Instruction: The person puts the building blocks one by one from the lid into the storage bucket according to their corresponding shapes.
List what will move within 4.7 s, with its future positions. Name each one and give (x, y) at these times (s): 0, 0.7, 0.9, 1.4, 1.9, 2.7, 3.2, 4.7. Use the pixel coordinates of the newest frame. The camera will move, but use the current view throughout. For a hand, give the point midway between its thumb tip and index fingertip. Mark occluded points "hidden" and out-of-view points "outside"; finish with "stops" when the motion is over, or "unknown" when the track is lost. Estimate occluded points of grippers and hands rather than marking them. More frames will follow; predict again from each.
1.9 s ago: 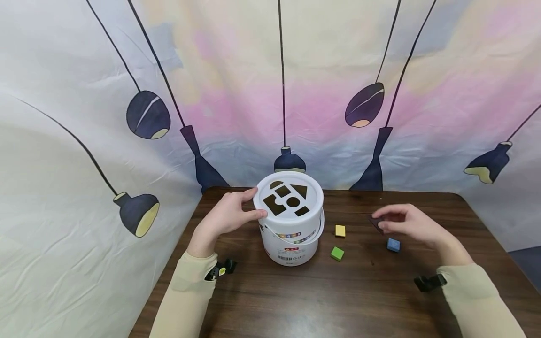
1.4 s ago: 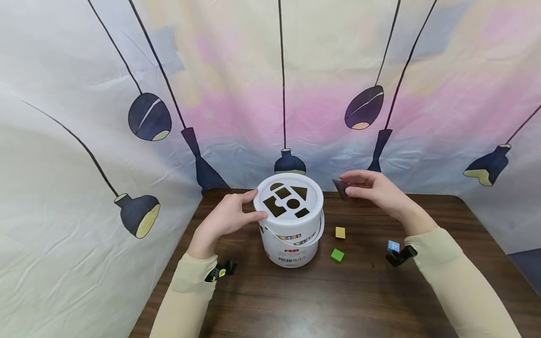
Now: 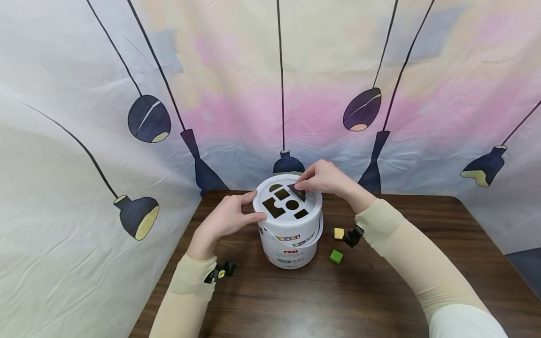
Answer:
right hand: (289, 186) (292, 188) (293, 187) (295, 184) (323, 185) (362, 204) (383, 219) (386, 249)

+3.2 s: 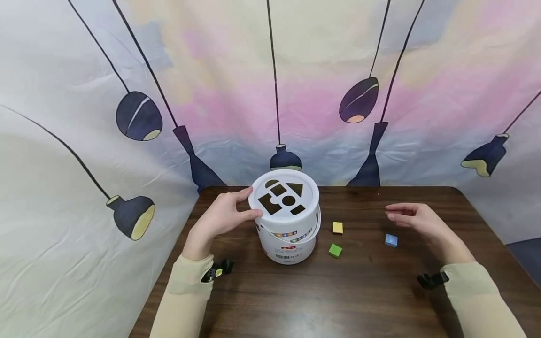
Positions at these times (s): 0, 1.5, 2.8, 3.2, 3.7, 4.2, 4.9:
blue block: (391, 240) (392, 240) (395, 235) (383, 219) (323, 188) (298, 204) (297, 209)
right hand: (382, 213) (386, 242) (389, 235) (377, 218) (317, 187) (290, 204) (290, 209)

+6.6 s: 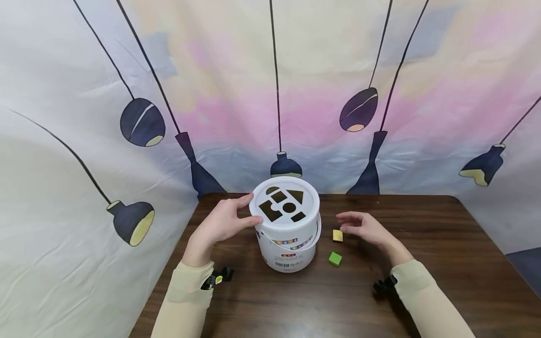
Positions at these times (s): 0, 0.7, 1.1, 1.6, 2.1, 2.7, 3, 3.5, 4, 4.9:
yellow block: (337, 236) (338, 235) (340, 236) (339, 236) (342, 233) (346, 227) (348, 220) (343, 205) (311, 180) (273, 187)
right hand: (333, 224) (329, 238) (331, 239) (330, 238) (335, 235) (339, 226) (343, 219) (338, 204) (303, 178) (262, 187)

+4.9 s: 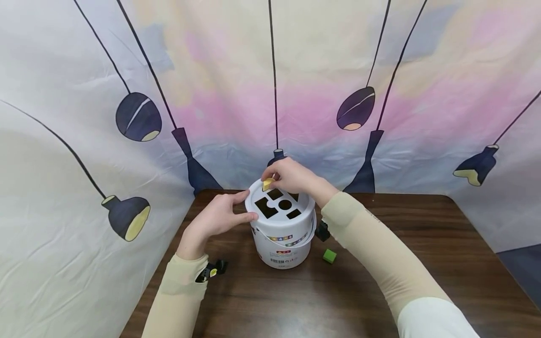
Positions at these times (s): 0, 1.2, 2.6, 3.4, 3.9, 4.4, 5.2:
right hand: (258, 184) (259, 186) (317, 186) (324, 239) (320, 257) (321, 258) (325, 252)

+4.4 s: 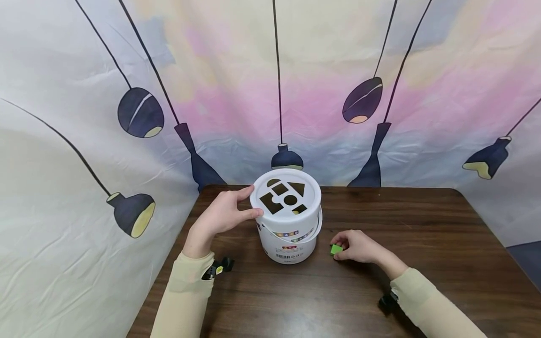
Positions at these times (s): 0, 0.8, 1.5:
green block: (336, 250) (340, 247) (341, 198)
right hand: (327, 254) (331, 248) (332, 200)

